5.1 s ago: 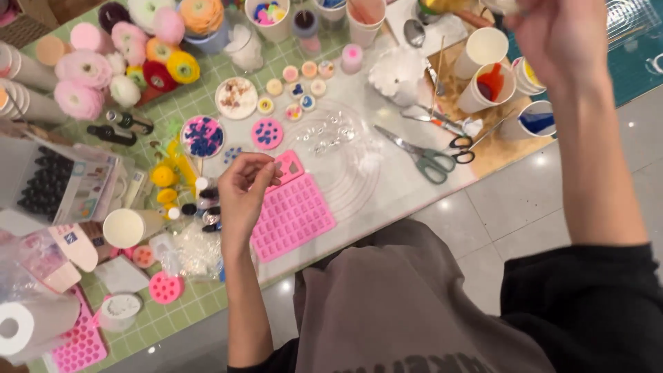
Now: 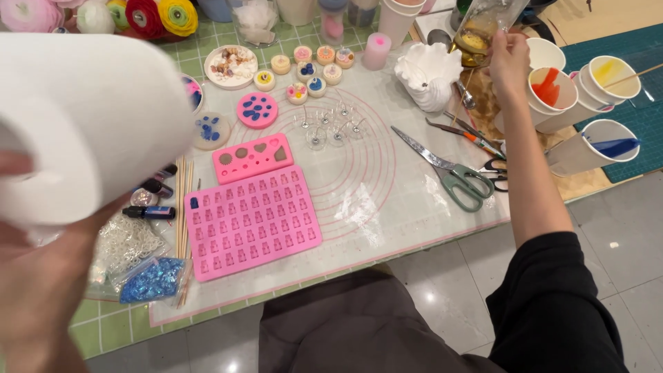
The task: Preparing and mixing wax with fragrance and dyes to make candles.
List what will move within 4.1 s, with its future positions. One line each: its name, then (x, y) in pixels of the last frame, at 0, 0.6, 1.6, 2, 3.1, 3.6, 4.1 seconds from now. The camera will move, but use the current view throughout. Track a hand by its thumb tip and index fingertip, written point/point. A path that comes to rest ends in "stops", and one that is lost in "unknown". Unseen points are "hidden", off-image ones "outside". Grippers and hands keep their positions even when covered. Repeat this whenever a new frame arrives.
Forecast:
toilet paper roll: hidden (326, 125) (358, 208) (373, 210) outside outside hidden
piece of white tissue: hidden hidden hidden (442, 129) (405, 158) (409, 170) (384, 183)
right hand: (502, 28)/(497, 41) (365, 192)/(369, 106) (397, 128)/(379, 112) (431, 89)/(427, 96) (398, 116)/(399, 122) (396, 121)/(403, 140) (371, 155)/(361, 152)

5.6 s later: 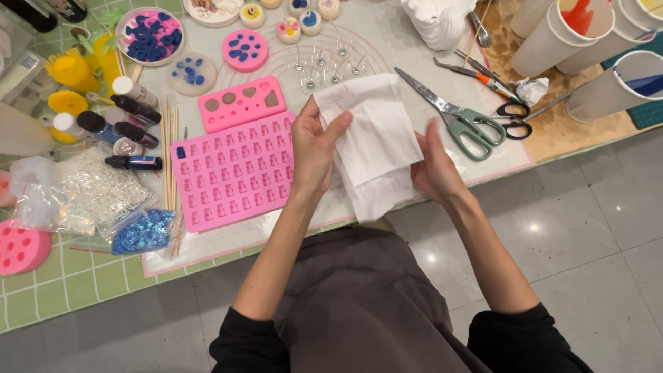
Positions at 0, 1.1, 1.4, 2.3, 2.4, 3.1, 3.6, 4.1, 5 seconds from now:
glass pitcher of melted wax: outside outside outside hidden hidden (504, 14) (457, 78) (441, 86) (441, 86)
piece of white tissue: (373, 143) (399, 163) (400, 159) (433, 119) (434, 119) (426, 115) (410, 132) stops
green-handled scissors: (458, 118) (446, 106) (480, 102) (504, 124) stops
left hand: (350, 114)/(345, 91) (381, 163)/(396, 132) (392, 136)/(399, 120) (429, 155)/(432, 128) (426, 151)/(434, 128) (409, 144)/(417, 125) (353, 153)/(355, 138) (140, 194)/(135, 184) (154, 154)/(140, 150)
right hand: (408, 136)/(385, 133) (451, 135)/(457, 95) (488, 132)/(495, 88) unknown

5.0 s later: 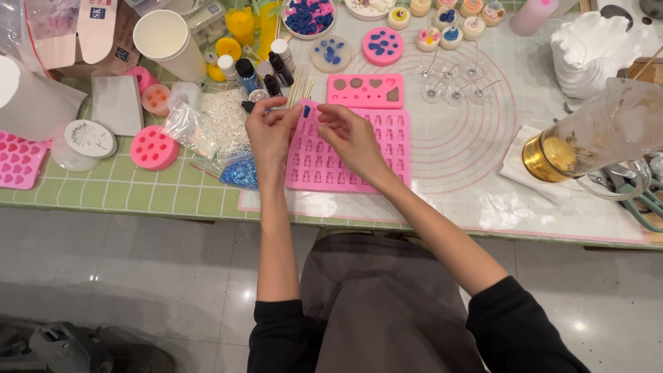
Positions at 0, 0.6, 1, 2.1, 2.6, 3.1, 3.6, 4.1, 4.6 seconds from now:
large pink gummy bear mold: (349, 151) (353, 150) (356, 151) (348, 150) (379, 150) stops
small blue wax bear: (307, 110) (308, 110) (319, 114) (377, 151) outside hidden hidden hidden hidden
left hand: (297, 108)/(287, 100) (300, 109)/(294, 95) (312, 108)/(304, 103) (319, 107)/(309, 100) (372, 121)/(363, 106) (366, 125)/(359, 110) (366, 133)/(356, 125) (375, 131)/(363, 134) (379, 132)/(365, 133)
right hand: (319, 128)/(318, 109) (321, 126)/(317, 107) (333, 118)/(322, 107) (395, 121)/(366, 115) outside outside (392, 150)/(387, 138) (389, 148)/(392, 133) (392, 149)/(393, 133)

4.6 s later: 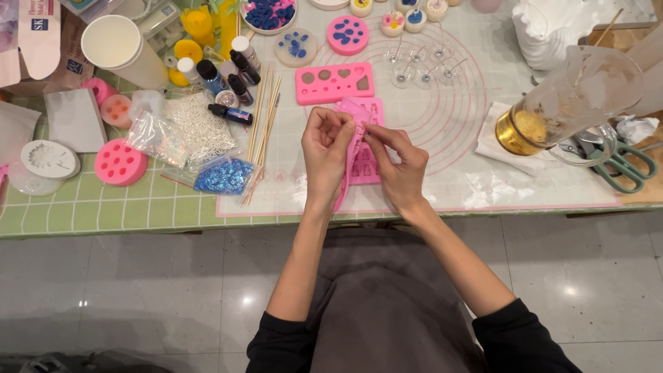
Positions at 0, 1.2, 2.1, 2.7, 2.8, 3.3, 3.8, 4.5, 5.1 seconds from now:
large pink gummy bear mold: (358, 145) (353, 145) (333, 142) (65, 138) (91, 148) (112, 156) stops
pink cylindrical candle mold: (487, 5) (487, 5) (487, 5) (487, 5) (487, 5) (487, 5) (487, 5) outside outside
left hand: (353, 124)/(339, 126) (315, 113)/(298, 113) (302, 131)/(295, 122) (47, 169)/(32, 155) (84, 179)/(66, 166) (153, 139)/(79, 168) outside outside outside
right hand: (368, 139)/(367, 123) outside (379, 151)/(385, 113) (383, 153)/(376, 138) (382, 154)/(375, 140) (386, 142)/(378, 132) (377, 137)/(373, 135) (382, 130)/(378, 127) (384, 124)/(378, 124)

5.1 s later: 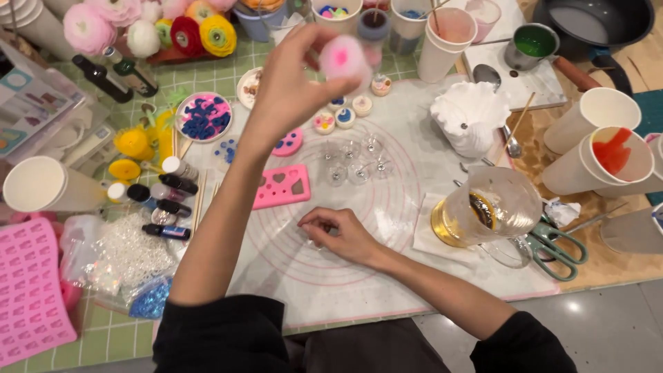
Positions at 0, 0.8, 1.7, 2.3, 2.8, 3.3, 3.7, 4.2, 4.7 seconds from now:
pink cylindrical candle mold: (344, 62) (323, 213) stops
tealight with yellow decoration: (285, 107) (285, 107) (285, 107) (285, 107) (290, 102) (295, 96) (298, 92) (299, 77) (302, 78)
left hand: (354, 85)/(337, 44) (310, 101)/(307, 68) (329, 93)/(335, 71) (302, 43)/outside (329, 47)/(320, 3) (294, 114)/(297, 77) (297, 103)/(294, 66) (297, 87)/(294, 49) (316, 96)/(304, 58)
right hand: (307, 229)/(302, 228) (326, 199)/(304, 204) stops

